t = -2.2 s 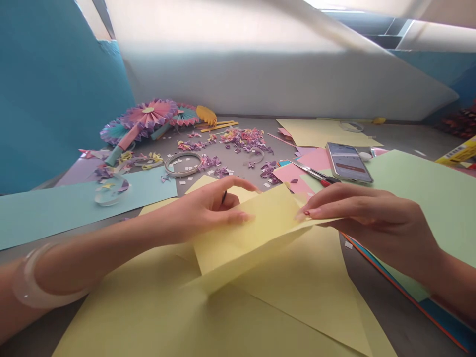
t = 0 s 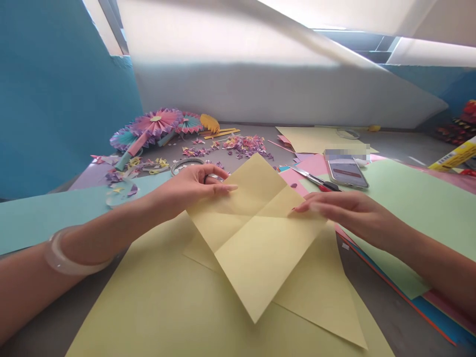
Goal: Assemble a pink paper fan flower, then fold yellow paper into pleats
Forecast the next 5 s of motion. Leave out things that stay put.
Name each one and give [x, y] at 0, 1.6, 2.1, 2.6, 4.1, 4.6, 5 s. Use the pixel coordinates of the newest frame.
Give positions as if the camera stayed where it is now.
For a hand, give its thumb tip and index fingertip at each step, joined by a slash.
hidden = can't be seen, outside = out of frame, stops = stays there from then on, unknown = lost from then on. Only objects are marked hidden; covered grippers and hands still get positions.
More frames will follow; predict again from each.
creased yellow paper square: [255, 223] hidden [299, 137] [340, 131] stops
narrow yellow paper strip: hidden [238, 212] [238, 212] [226, 189] [289, 123] hidden hidden
rectangular yellow paper sheet: [305, 278] [305, 278] [305, 278] [305, 278] [270, 234] [268, 225] [268, 213]
left hand: [241, 187]/[229, 181] [231, 222]/[247, 209] [215, 204]/[240, 203] [206, 187]/[223, 192] [232, 249]/[255, 220] [242, 258]/[271, 260] [233, 207]/[256, 206]

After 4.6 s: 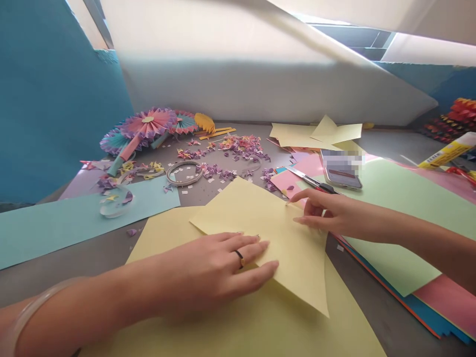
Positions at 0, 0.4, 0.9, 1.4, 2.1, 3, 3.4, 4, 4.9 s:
rectangular yellow paper sheet: [268, 233] [268, 221] [257, 241] [255, 228] [239, 227] [238, 225] [236, 222] [237, 223] [236, 219]
left hand: [243, 268]/[271, 267] [233, 217]/[256, 215] [202, 218]/[245, 226] [227, 275]/[215, 297] [230, 294]/[213, 292] [223, 275]/[212, 288] [225, 257]/[209, 277] [221, 269]/[204, 284] [215, 262]/[210, 276]
right hand: [296, 215]/[287, 206] [307, 242]/[289, 205] [303, 298]/[299, 306] [274, 273]/[287, 280] [270, 283]/[287, 275] [273, 279]/[288, 271] [268, 270]/[290, 270] [268, 277]/[294, 268] [263, 251]/[283, 261]

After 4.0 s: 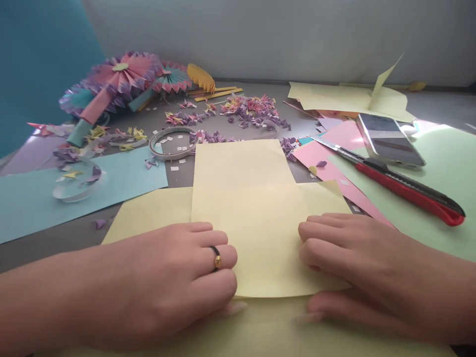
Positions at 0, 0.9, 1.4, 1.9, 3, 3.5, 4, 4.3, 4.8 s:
left hand: [225, 285]/[200, 309] [216, 269]/[209, 290] [208, 265]/[203, 288] [218, 258]/[212, 285] unknown
right hand: [300, 303]/[342, 289] [288, 257]/[317, 271] [286, 257]/[315, 269] [292, 258]/[314, 272] [293, 259]/[317, 276] [291, 261]/[319, 277] [290, 258]/[316, 274] [296, 241]/[322, 259] [286, 260]/[266, 212]

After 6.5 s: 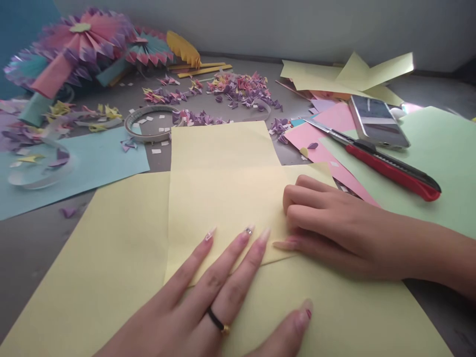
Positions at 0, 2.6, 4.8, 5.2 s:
rectangular yellow paper sheet: [226, 190] [248, 195] [244, 175] [255, 189]
right hand: [283, 240]/[312, 247] [302, 216]/[299, 210] [310, 254]/[300, 262] [313, 251]/[314, 262]

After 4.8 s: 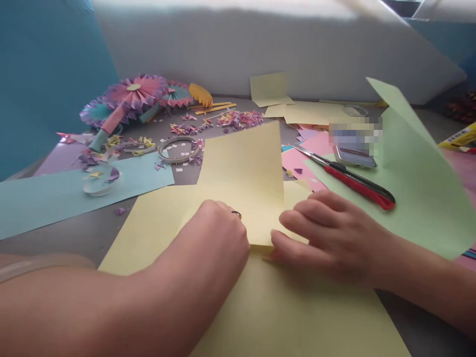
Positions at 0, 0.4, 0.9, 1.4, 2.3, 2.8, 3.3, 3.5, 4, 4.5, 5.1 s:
rectangular yellow paper sheet: [242, 186] [250, 197] [241, 199] [240, 194] [239, 194] [239, 193] [239, 194] [239, 194] [239, 193] [239, 191] [239, 195]
left hand: [236, 252]/[223, 273] [217, 240]/[217, 252] [228, 245]/[211, 260] [218, 229]/[205, 247] [216, 231]/[207, 247] [211, 233]/[207, 249] [211, 236]/[208, 252] [210, 235]/[208, 252] [206, 234]/[210, 251] unknown
right hand: [286, 241]/[278, 245] [289, 240]/[293, 252] [279, 245]/[298, 251] [275, 228]/[300, 239] [267, 227]/[292, 235] [270, 229]/[294, 238] [267, 229]/[292, 236] [268, 229]/[293, 237] [268, 230]/[291, 238] [268, 230]/[289, 238] [271, 231]/[287, 241]

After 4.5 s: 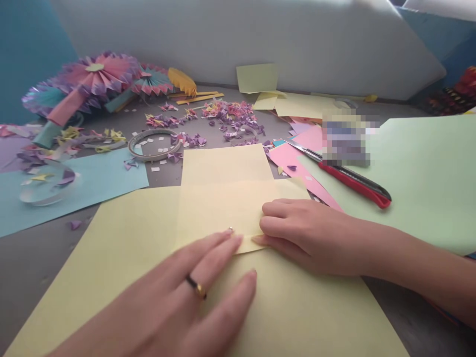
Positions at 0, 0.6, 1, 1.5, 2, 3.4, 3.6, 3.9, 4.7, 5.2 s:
rectangular yellow paper sheet: [226, 194] [227, 198] [227, 198] [226, 198] [227, 196] [248, 184] [248, 177] [241, 189] [207, 208] [229, 209]
right hand: [261, 239]/[284, 247] [264, 240]/[282, 250] [265, 239]/[283, 250] [269, 234]/[292, 247] [269, 232]/[290, 243] [259, 241]/[282, 237] [258, 218]/[285, 218] [238, 258]/[266, 244] [264, 269]/[267, 279] [275, 262]/[290, 274]

